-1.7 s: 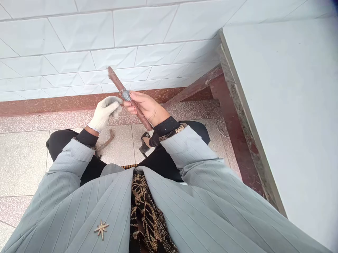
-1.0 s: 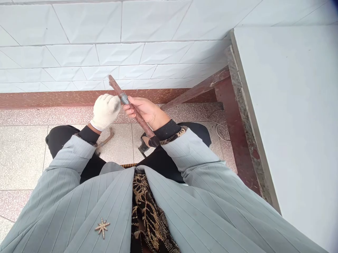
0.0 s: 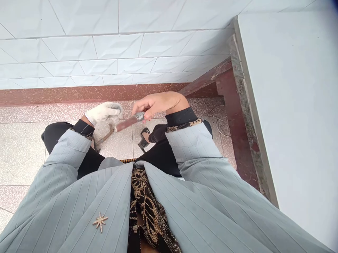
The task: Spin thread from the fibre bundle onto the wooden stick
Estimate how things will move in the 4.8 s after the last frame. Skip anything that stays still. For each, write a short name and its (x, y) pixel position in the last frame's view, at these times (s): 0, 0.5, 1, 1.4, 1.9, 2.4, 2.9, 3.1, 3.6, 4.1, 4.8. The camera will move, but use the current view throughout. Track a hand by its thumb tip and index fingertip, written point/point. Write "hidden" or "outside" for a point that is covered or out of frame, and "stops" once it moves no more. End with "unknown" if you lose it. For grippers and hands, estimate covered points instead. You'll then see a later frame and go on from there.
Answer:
wooden stick wound with grey thread: (143, 115) (136, 89) (143, 90) (139, 86) (137, 111) (140, 115) (140, 119) (139, 119) (143, 115) (143, 112) (143, 112)
small grey fibre bundle: (118, 110) (121, 105) (116, 97) (108, 99) (119, 110) (108, 117) hidden hidden hidden hidden hidden
left hand: (123, 112)/(120, 115) (123, 101)/(125, 108) (117, 99)/(119, 96) (111, 90)/(111, 99) (120, 102)/(119, 111) (114, 116)/(112, 117) (97, 108)/(93, 107) (102, 113)/(99, 107) (105, 121)/(112, 115) (104, 114)/(109, 122) (107, 112)/(107, 98)
right hand: (139, 120)/(134, 113) (128, 78)/(130, 84) (137, 72)/(137, 80) (130, 76)/(133, 81) (122, 111)/(127, 110) (129, 117)/(136, 115) (129, 122)/(137, 119) (129, 123)/(136, 120) (133, 118)/(141, 115) (134, 115)/(142, 112) (133, 114)/(143, 112)

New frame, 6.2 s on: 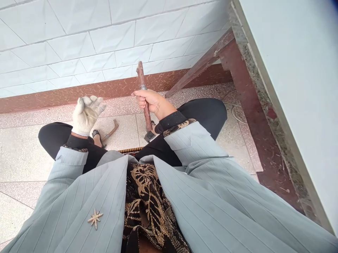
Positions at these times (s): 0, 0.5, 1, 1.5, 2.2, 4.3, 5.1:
wooden stick wound with grey thread: (145, 97) (144, 98) (141, 108) (168, 80) (121, 83) (132, 117) (134, 115)
small grey fibre bundle: (88, 102) (85, 97) hidden hidden (108, 85) (114, 109) (114, 109)
left hand: (79, 94)/(92, 101) (86, 99)/(89, 93) (97, 110)/(95, 105) (83, 107)/(87, 118) (115, 93)/(120, 78) (114, 108)/(117, 111) (115, 109)/(116, 113)
right hand: (132, 93)/(133, 96) (131, 93)/(135, 96) (131, 117)/(136, 111) (157, 65)/(163, 74) (108, 87)/(114, 86) (135, 118)/(135, 120) (136, 115)/(137, 118)

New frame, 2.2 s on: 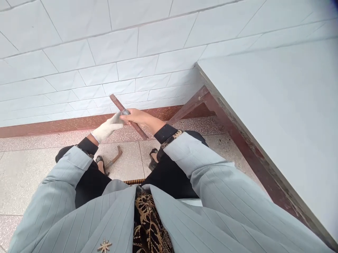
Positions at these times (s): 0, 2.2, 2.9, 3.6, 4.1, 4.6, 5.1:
wooden stick wound with grey thread: (129, 117) (138, 144) (139, 143) (136, 121) (136, 118) (137, 130) (137, 116)
small grey fibre bundle: (118, 118) (121, 136) (121, 136) (124, 136) (121, 131) (124, 137) (122, 132)
left hand: (124, 125)/(128, 113) (122, 136)/(123, 138) (122, 137)/(123, 140) (126, 138)/(126, 141) (123, 132)/(123, 135) (125, 139)/(125, 142) (124, 133)/(124, 137)
right hand: (119, 119)/(123, 119) (140, 146)/(140, 147) (140, 142)/(141, 146) (135, 125)/(135, 126) (132, 124)/(134, 127) (138, 133)/(139, 134) (136, 118)/(137, 122)

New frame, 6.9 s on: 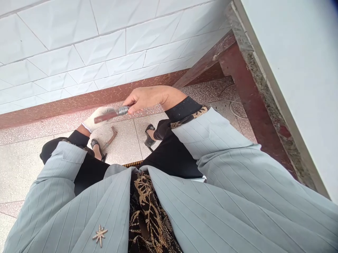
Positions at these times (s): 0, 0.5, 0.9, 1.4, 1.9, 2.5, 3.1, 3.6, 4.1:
wooden stick wound with grey thread: (129, 109) (132, 100) (128, 103) (133, 100) (126, 101) (135, 123) (132, 91) (132, 112) (132, 99)
left hand: (115, 114)/(115, 117) (116, 115)/(116, 119) (114, 112)/(114, 115) (118, 119)/(118, 123) (116, 113)/(116, 116) (117, 119)/(118, 121) (121, 120)/(121, 123) (119, 118)/(118, 119) (122, 123)/(121, 126)
right hand: (130, 114)/(129, 117) (131, 106)/(133, 106) (126, 110)/(129, 112) (132, 106)/(134, 106) (123, 105)/(130, 109) (137, 126)/(137, 127) (130, 97)/(129, 97) (132, 118)/(128, 118) (131, 104)/(131, 103)

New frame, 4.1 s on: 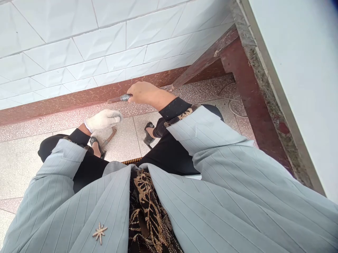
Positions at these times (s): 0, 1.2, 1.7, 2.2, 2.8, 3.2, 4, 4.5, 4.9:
wooden stick wound with grey thread: (132, 96) (135, 111) (128, 103) (131, 103) (131, 83) (133, 108) (140, 109) (128, 87) (140, 112)
small grey fibre bundle: (118, 117) (115, 114) (116, 116) (118, 117) (117, 114) (114, 112) (110, 109) (110, 109) (111, 113)
left hand: (121, 120)/(120, 123) (117, 117)/(117, 120) (117, 113)/(116, 116) (119, 119)/(119, 122) (120, 116)/(119, 119) (115, 114)/(116, 117) (112, 111)/(114, 113) (112, 111)/(113, 114) (113, 114)/(114, 116)
right hand: (130, 101)/(131, 100) (135, 114)/(138, 114) (130, 108)/(127, 110) (129, 110)/(129, 108) (128, 86)/(131, 89) (134, 111)/(136, 111) (140, 113)/(142, 111) (126, 94)/(128, 97) (142, 115)/(144, 114)

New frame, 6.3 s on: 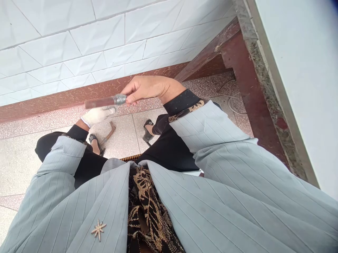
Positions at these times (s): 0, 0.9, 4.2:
wooden stick wound with grey thread: (127, 98) (118, 84) outside
right hand: (126, 105)/(127, 107) (124, 90)/(124, 95) outside

